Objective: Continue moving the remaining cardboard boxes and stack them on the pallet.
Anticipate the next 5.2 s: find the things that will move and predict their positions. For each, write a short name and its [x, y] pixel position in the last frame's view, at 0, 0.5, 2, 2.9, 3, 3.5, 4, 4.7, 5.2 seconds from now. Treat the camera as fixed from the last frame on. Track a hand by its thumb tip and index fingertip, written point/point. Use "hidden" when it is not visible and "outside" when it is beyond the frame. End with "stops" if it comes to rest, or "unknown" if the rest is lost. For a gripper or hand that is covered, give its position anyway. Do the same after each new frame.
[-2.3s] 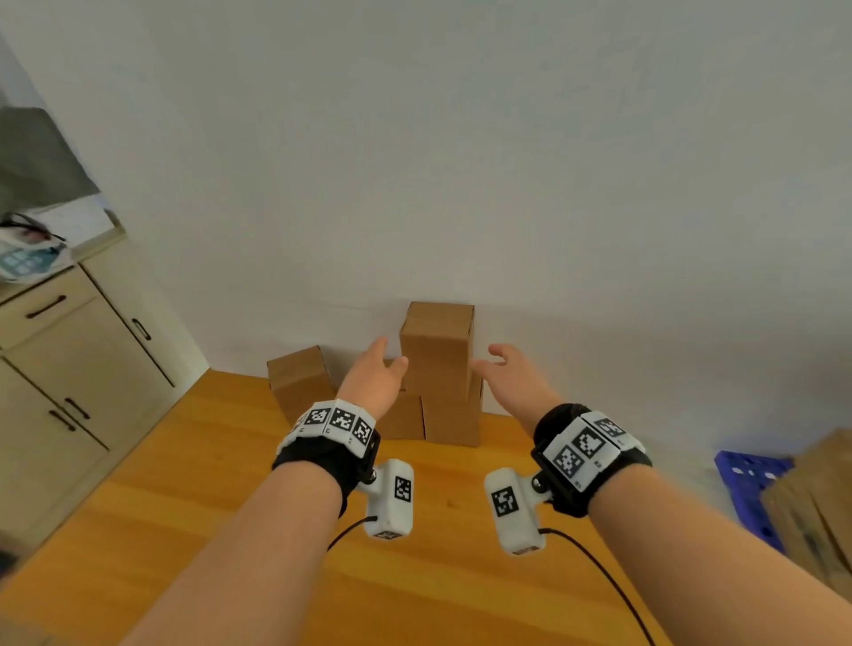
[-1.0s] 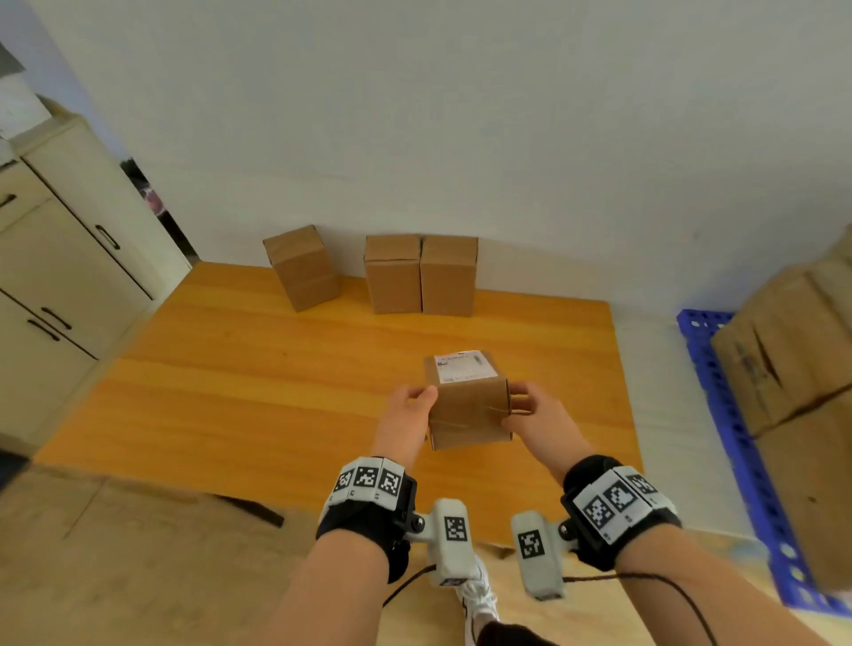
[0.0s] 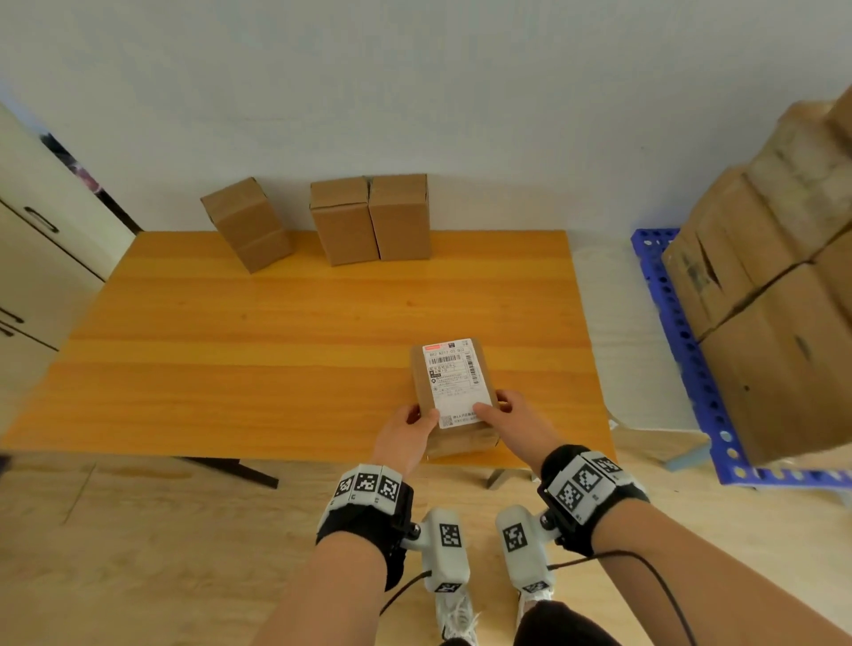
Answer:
small cardboard box with red-marked label: [454, 394] [586, 262] outside outside outside outside outside outside hidden
left hand: [437, 405]/[427, 404] [560, 281]/[533, 268] outside outside outside outside outside outside [727, 267]/[687, 213]
right hand: [475, 402]/[485, 395] [618, 276]/[620, 267] outside outside outside outside outside outside outside

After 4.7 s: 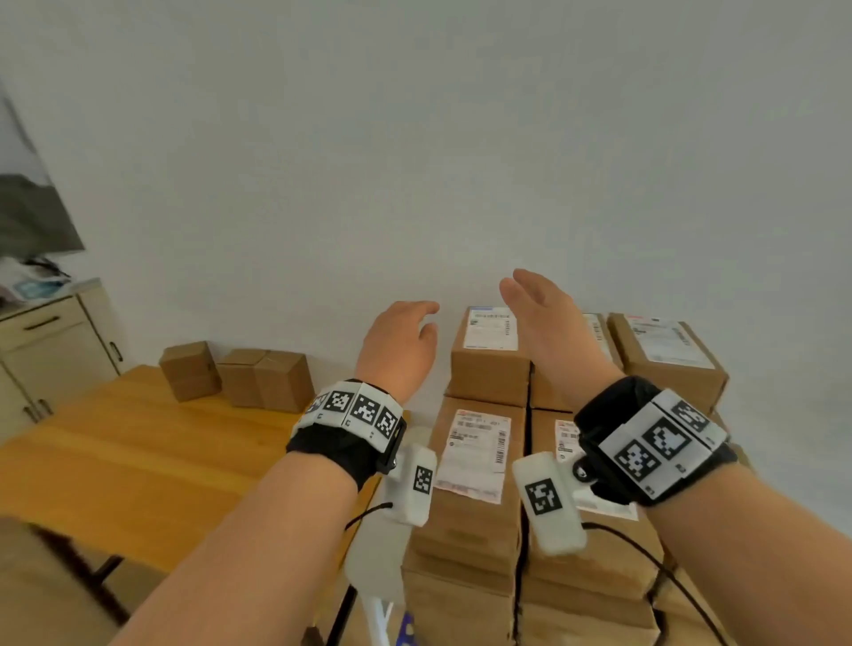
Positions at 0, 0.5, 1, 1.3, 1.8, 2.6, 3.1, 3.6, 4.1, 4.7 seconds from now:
small cardboard box with blue-marked label: [285, 381] [285, 381] [285, 381] [285, 381] [285, 381] [281, 384] [271, 429] [264, 473] [281, 447] [322, 368]
left hand: [429, 320]/[438, 301] [174, 395]/[190, 372] [147, 410]/[159, 393] [166, 388]/[174, 376] [223, 369]/[230, 360] [240, 369]/[247, 366] [232, 396]/[235, 416] [230, 442]/[230, 464] [240, 424]/[242, 433] [264, 353]/[272, 359]
right hand: [506, 277]/[517, 263] [255, 369]/[285, 351] [215, 384]/[239, 369] [226, 374]/[247, 365] [248, 358]/[275, 359] [268, 374]/[279, 375] [265, 400]/[275, 417] [254, 445]/[276, 459] [264, 430]/[282, 437] [290, 358]/[305, 355]

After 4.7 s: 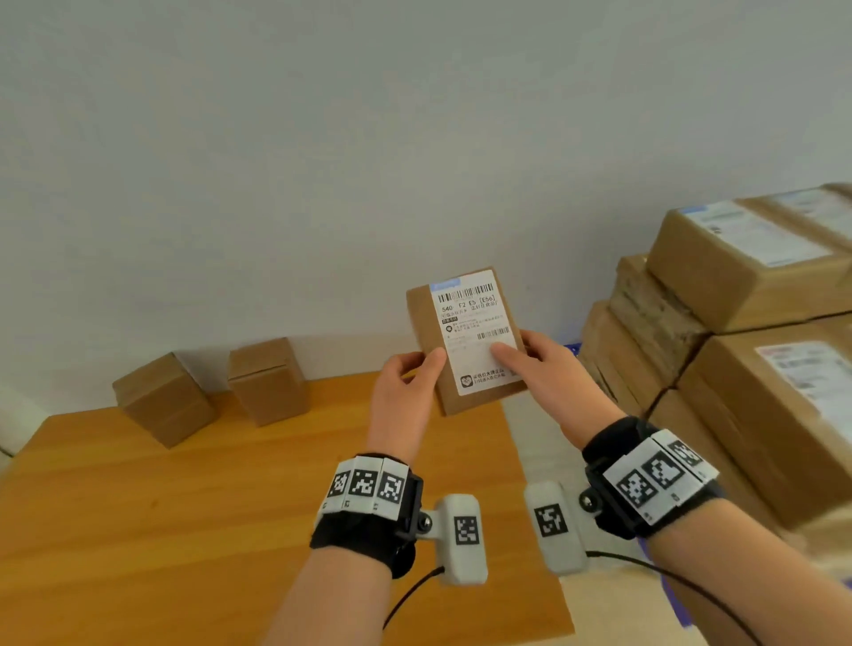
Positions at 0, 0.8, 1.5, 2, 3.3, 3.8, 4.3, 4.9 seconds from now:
small cardboard box with blue-marked label: [467, 338] [752, 268] outside outside outside stops
left hand: [438, 346]/[427, 349] [777, 281]/[714, 283] outside outside outside/[741, 297] [350, 454]/[307, 406] [153, 513]/[136, 478] [208, 389]/[197, 378]
right hand: [497, 342]/[494, 330] outside/[827, 275] outside outside outside [487, 367]/[478, 325] [262, 438]/[281, 407] [272, 363]/[292, 348]

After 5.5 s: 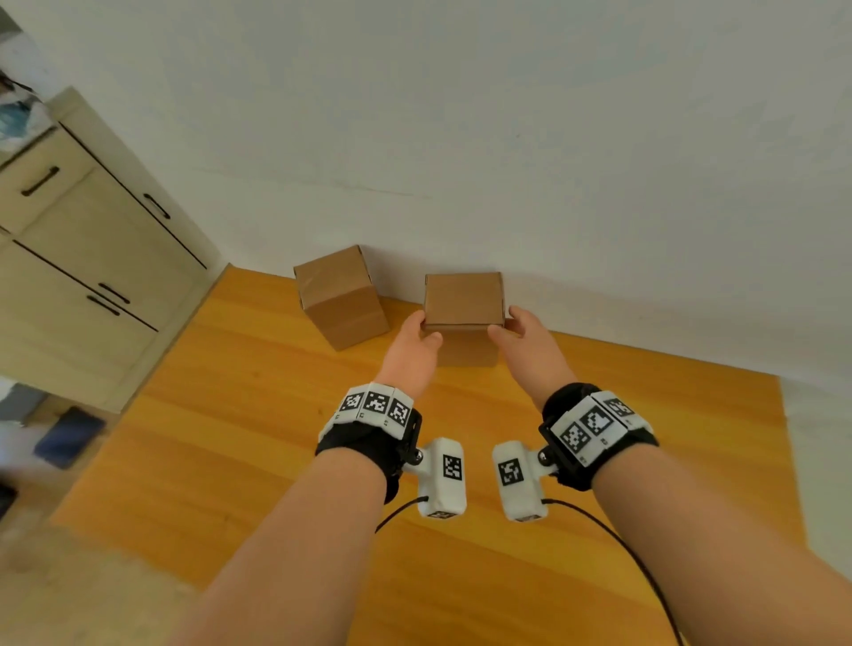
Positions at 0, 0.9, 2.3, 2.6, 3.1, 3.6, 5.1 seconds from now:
small cardboard box with white shipping label: [463, 316] [469, 458] outside hidden hidden hidden hidden
left hand: [436, 331]/[423, 309] [432, 488]/[433, 499] outside unknown
right hand: [493, 323]/[510, 305] [511, 467]/[505, 490] outside unknown

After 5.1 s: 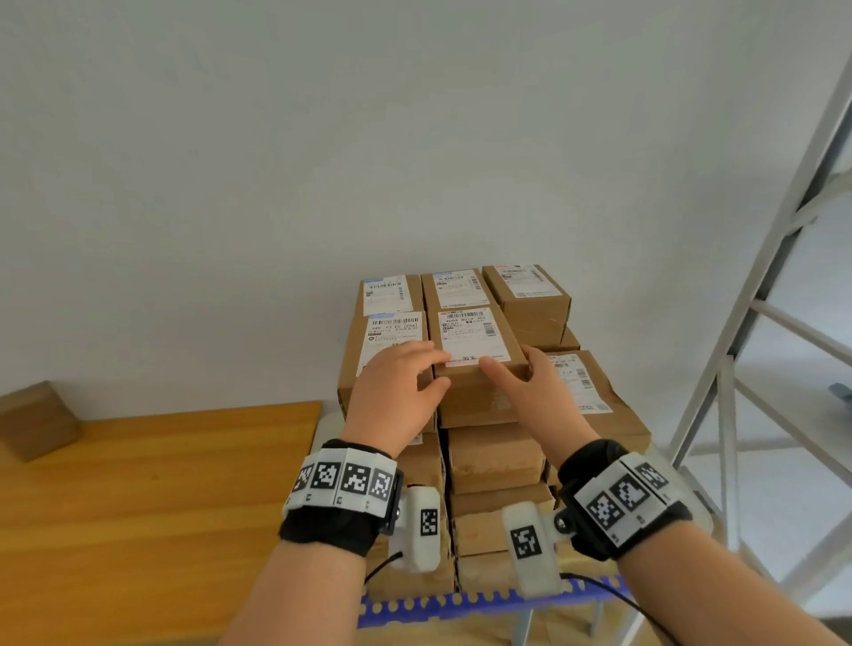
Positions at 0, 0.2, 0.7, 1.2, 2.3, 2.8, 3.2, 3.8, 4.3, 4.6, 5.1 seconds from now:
small cardboard box with white shipping label: [477, 360] [476, 361] [465, 339] stops
small taped cardboard box with red-marked label: [37, 420] [37, 420] [37, 420] [37, 420] [37, 420] [37, 420] [37, 420] [40, 416] [42, 458] [55, 494] [65, 533]
left hand: [447, 372]/[450, 347] [446, 371]/[450, 346] [423, 355]/[427, 333] [167, 391]/[172, 355] outside outside outside outside outside outside outside/[9, 552]
right hand: [482, 355]/[515, 340] [482, 355]/[511, 343] [487, 327]/[509, 294] [247, 332]/[262, 299] outside outside outside/[30, 389] [6, 407]/[45, 394] [27, 432]/[39, 450] [37, 451]/[56, 488] [34, 498]/[72, 519]

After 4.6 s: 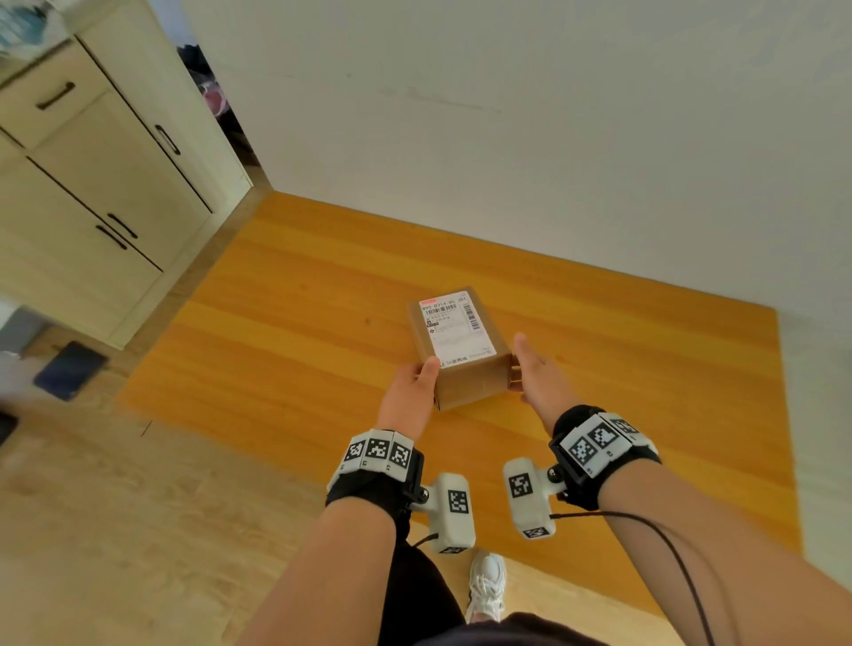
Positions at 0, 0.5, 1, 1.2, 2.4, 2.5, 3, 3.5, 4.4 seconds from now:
small taped cardboard box with red-marked label: [461, 346] [472, 396] [560, 370] [632, 394] hidden hidden hidden hidden outside
left hand: [438, 353]/[438, 366] [466, 410]/[459, 427] [555, 384]/[531, 379] [629, 408]/[600, 389] unknown
right hand: [515, 323]/[498, 361] [512, 390]/[513, 405] [597, 389]/[596, 395] [679, 429]/[665, 422] unknown

